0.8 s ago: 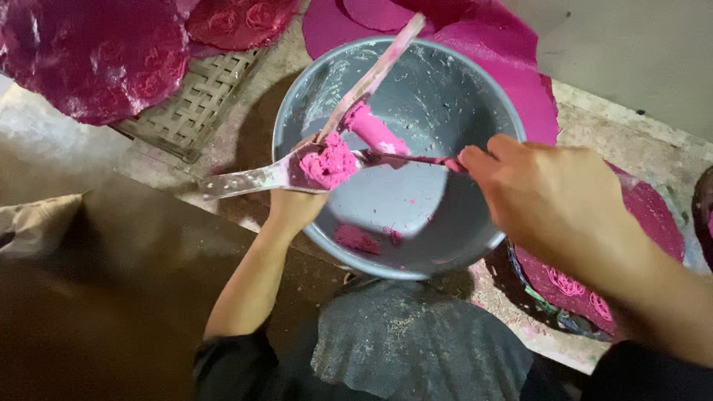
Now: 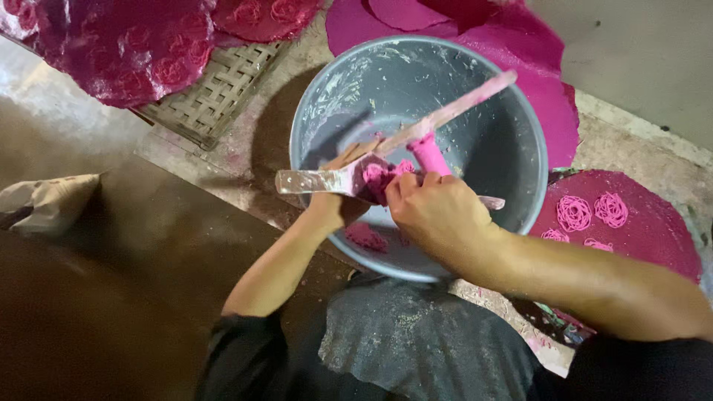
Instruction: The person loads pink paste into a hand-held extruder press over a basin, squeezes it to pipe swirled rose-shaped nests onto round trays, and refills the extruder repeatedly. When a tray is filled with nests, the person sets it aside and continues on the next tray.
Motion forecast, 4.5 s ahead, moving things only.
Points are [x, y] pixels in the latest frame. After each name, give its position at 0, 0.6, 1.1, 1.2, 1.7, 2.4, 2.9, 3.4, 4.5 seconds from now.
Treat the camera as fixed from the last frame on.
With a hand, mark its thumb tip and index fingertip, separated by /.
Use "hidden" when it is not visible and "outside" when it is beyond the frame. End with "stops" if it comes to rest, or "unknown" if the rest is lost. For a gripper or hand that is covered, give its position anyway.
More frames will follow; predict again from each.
hand-held extruder press: [377, 173] [343, 137] [345, 131] [321, 114] [462, 213] [583, 253] outside [655, 316] [650, 270]
wooden spatula: [446, 195] [384, 196] [385, 199] [386, 208] [372, 201] stops
round tray with dark red mesh liner: [613, 245] [613, 245] [613, 245] [613, 245] [613, 245] [613, 245] [544, 232] [591, 254] [591, 254]
left hand: [382, 187]/[386, 153] [353, 151]/[343, 120] [355, 141]/[328, 95] [335, 134]/[314, 102] [424, 254]/[440, 231] [580, 285]/[591, 228] [467, 256]/[452, 217] [624, 199]/[672, 208] [603, 174]/[616, 189]
right hand: [415, 201]/[412, 188] [413, 222]/[402, 200] [405, 222]/[394, 203] [415, 229]/[403, 212] [541, 188]/[531, 123] [678, 355]/[612, 234] outside outside/[624, 378] [703, 322]/[660, 349]

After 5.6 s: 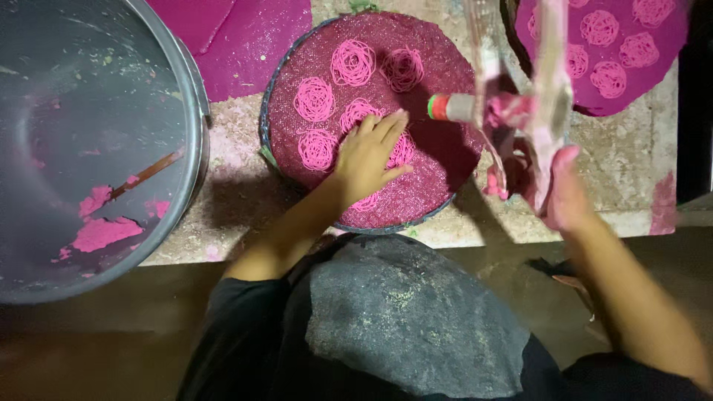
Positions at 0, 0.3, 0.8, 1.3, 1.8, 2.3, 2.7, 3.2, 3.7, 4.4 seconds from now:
hand-held extruder press: [518, 111] [555, 162] [572, 180] [504, 146] [439, 121] [428, 107] [440, 101] [456, 97] [492, 90] [438, 148]
small clump of pink paste strands: [398, 148] [397, 164] [416, 117] [293, 154] [137, 201] stops
left hand: [407, 166]/[403, 116] [400, 169]/[409, 145] [416, 124]/[425, 109] [198, 155]/[156, 107] [331, 30]/[367, 49] [320, 24]/[352, 44] [334, 17]/[366, 39] outside/[384, 25] [344, 13]/[418, 1] [431, 195]/[443, 155]
right hand: [582, 151]/[504, 134] [589, 221]/[509, 176] [587, 246]/[516, 187] [565, 199]/[481, 170] [491, 139]/[488, 178] [474, 129]/[479, 156] [487, 121]/[490, 154] [500, 127]/[511, 169] [538, 163]/[526, 147] [482, 204]/[489, 180]

